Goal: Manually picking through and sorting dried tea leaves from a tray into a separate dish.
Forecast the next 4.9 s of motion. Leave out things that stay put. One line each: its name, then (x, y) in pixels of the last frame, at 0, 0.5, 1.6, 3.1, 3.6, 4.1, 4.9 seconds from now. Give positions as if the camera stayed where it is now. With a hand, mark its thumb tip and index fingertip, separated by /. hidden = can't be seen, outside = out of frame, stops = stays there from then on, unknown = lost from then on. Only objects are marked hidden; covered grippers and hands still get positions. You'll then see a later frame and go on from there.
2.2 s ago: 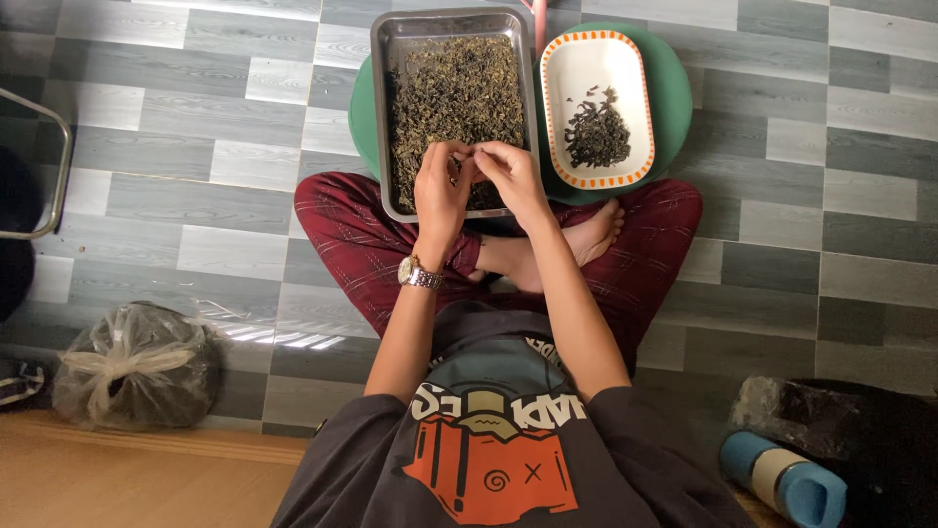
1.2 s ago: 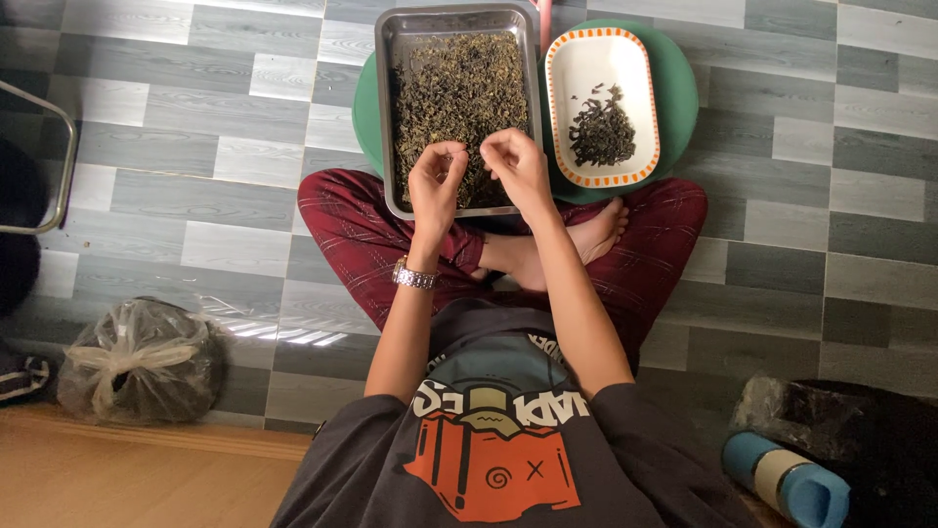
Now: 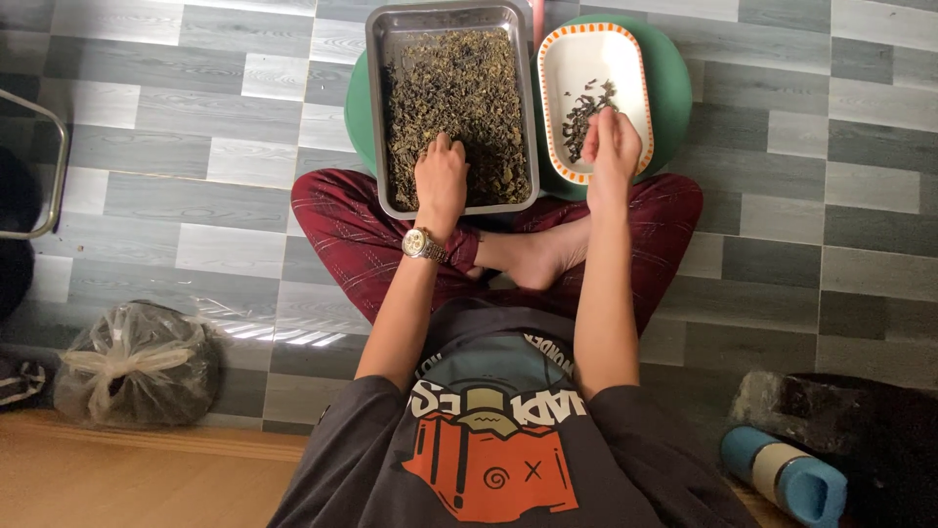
left hand: (464, 164)/(455, 156) (464, 162)/(459, 156) (477, 143)/(481, 154) (492, 148)/(486, 136) (487, 149)/(491, 139) (493, 141)/(484, 138) (479, 132)/(487, 127)
right hand: (606, 108)/(590, 123) (640, 111)/(622, 134) (487, 154)/(491, 143) (514, 152)/(511, 131) (513, 143)/(508, 130) (512, 129)/(515, 119) (515, 124)/(520, 113)

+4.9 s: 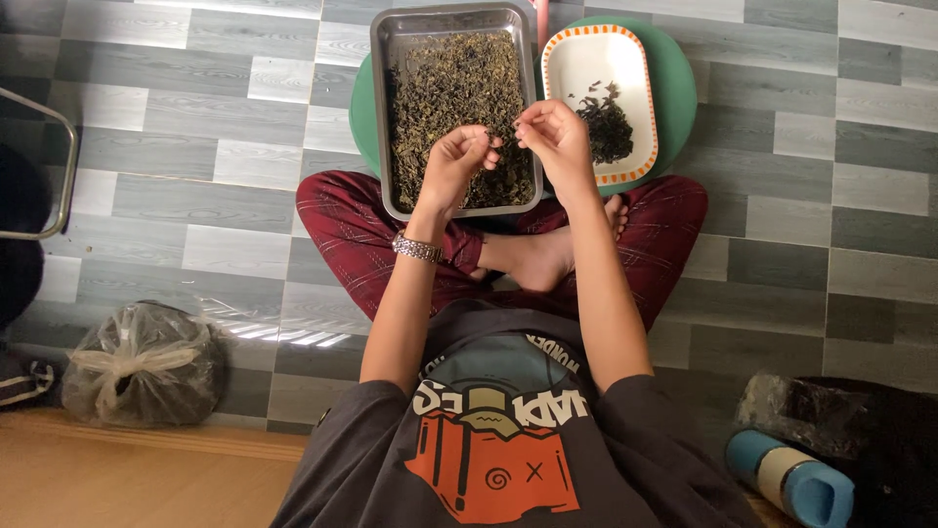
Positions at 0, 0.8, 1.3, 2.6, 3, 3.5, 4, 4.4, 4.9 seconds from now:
left hand: (483, 136)/(492, 131) (485, 137)/(488, 133) (486, 140)/(490, 135) (491, 142)/(493, 133) (510, 144)/(510, 134) (492, 178)/(481, 173) (488, 179)/(485, 172) (488, 168)/(484, 165) (483, 153)/(486, 164)
right hand: (518, 128)/(523, 117) (570, 111)/(574, 97) (500, 133)/(501, 130) (510, 127)/(491, 132) (526, 125)/(515, 126) (607, 104)/(603, 101) (517, 177)/(516, 164) (512, 172)/(511, 166) (504, 146)/(504, 140)

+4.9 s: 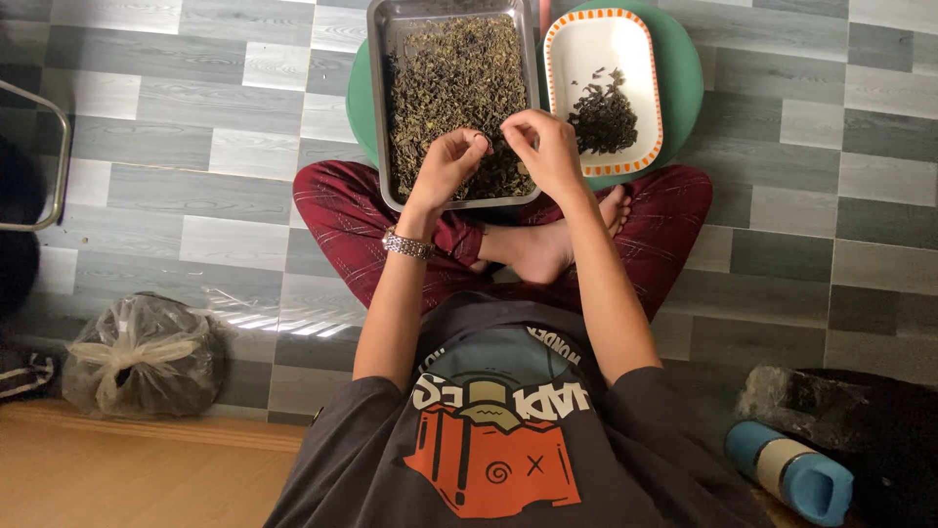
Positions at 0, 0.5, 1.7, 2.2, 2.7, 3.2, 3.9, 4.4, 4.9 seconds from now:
left hand: (484, 139)/(487, 151) (483, 139)/(489, 144) (487, 156)/(492, 151) (487, 156)/(491, 152) (467, 151)/(465, 150) (457, 98)/(450, 101) (448, 89)/(457, 71) (476, 80)/(474, 81) (460, 89)/(458, 74)
right hand: (505, 131)/(505, 125) (489, 147)/(490, 135) (510, 144)/(512, 137) (622, 112)/(626, 108) (660, 105)/(651, 105) (637, 92)/(626, 96) (617, 73)/(609, 78) (546, 106)/(543, 108) (477, 113)/(480, 110)

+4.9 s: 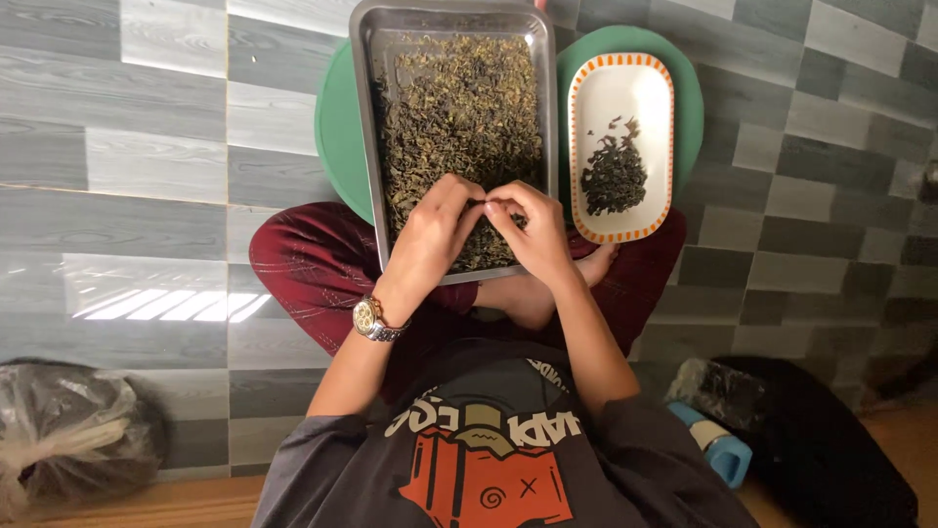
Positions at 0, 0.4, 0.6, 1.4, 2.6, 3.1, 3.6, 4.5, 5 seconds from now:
green oval low table: (516, 129) (516, 129) (516, 129) (516, 129) (516, 129) (516, 129) (516, 129) (516, 129) (517, 110)
left hand: (481, 211)/(480, 195) (505, 220)/(503, 198) (528, 218)/(522, 198) (581, 198)/(578, 184) (311, 293)/(309, 284) (402, 369)/(381, 331) unknown
right hand: (488, 205)/(489, 198) (519, 211)/(517, 208) (536, 212)/(532, 213) (601, 192)/(613, 185) (633, 337)/(642, 320) (601, 351)/(619, 330) (586, 339)/(610, 319) (675, 259)/(679, 260) (673, 88)/(704, 72)

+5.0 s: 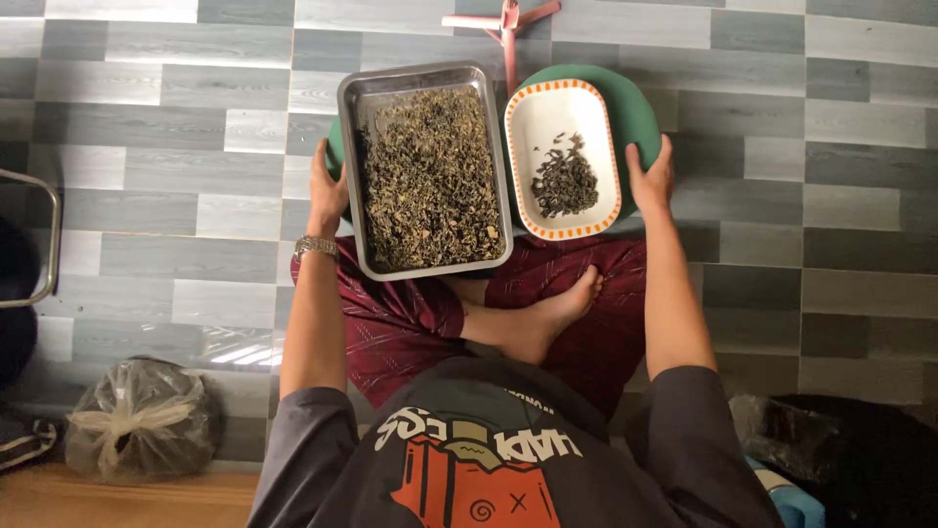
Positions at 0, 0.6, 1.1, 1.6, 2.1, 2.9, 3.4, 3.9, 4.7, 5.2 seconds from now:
green oval low table: (494, 154) (507, 145) (509, 141) (498, 129) stops
left hand: (349, 156)/(324, 135) (362, 158)/(339, 125) (348, 132)/(346, 122) (441, 91)/(438, 82) (442, 100)/(448, 86) (436, 139)/(442, 136) (431, 154)/(437, 149) (442, 156)/(447, 150) (448, 179)/(443, 165) (444, 171)/(439, 170)
right hand: (635, 141)/(666, 130) (640, 147)/(674, 132) (647, 146)/(685, 133) (657, 200)/(671, 194) (635, 229)/(648, 221) (542, 150)/(545, 138) (433, 164)/(439, 148) (451, 153)/(453, 148) (452, 172)/(457, 171) (518, 160)/(521, 157)

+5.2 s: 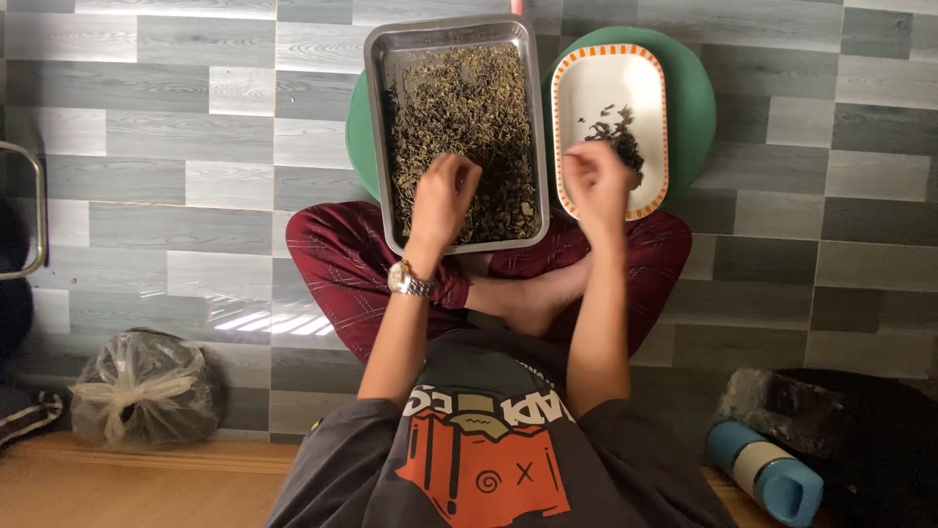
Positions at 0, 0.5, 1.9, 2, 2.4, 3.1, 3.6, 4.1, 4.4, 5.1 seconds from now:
left hand: (476, 170)/(470, 168) (464, 101)/(464, 80) (476, 158)/(485, 156) (475, 162)/(485, 163) (468, 166)/(473, 168) (476, 172)/(479, 171) (492, 187)/(483, 177) (479, 184)/(469, 175) (463, 157)/(442, 122) (477, 158)/(453, 119)
right hand: (558, 161)/(562, 157) (611, 153)/(616, 143) (494, 164)/(495, 147) (492, 166)/(494, 157) (494, 174)/(497, 168) (494, 180)/(496, 172) (492, 178)/(498, 179) (560, 166)/(556, 164) (579, 142)/(582, 131) (489, 130)/(494, 114)

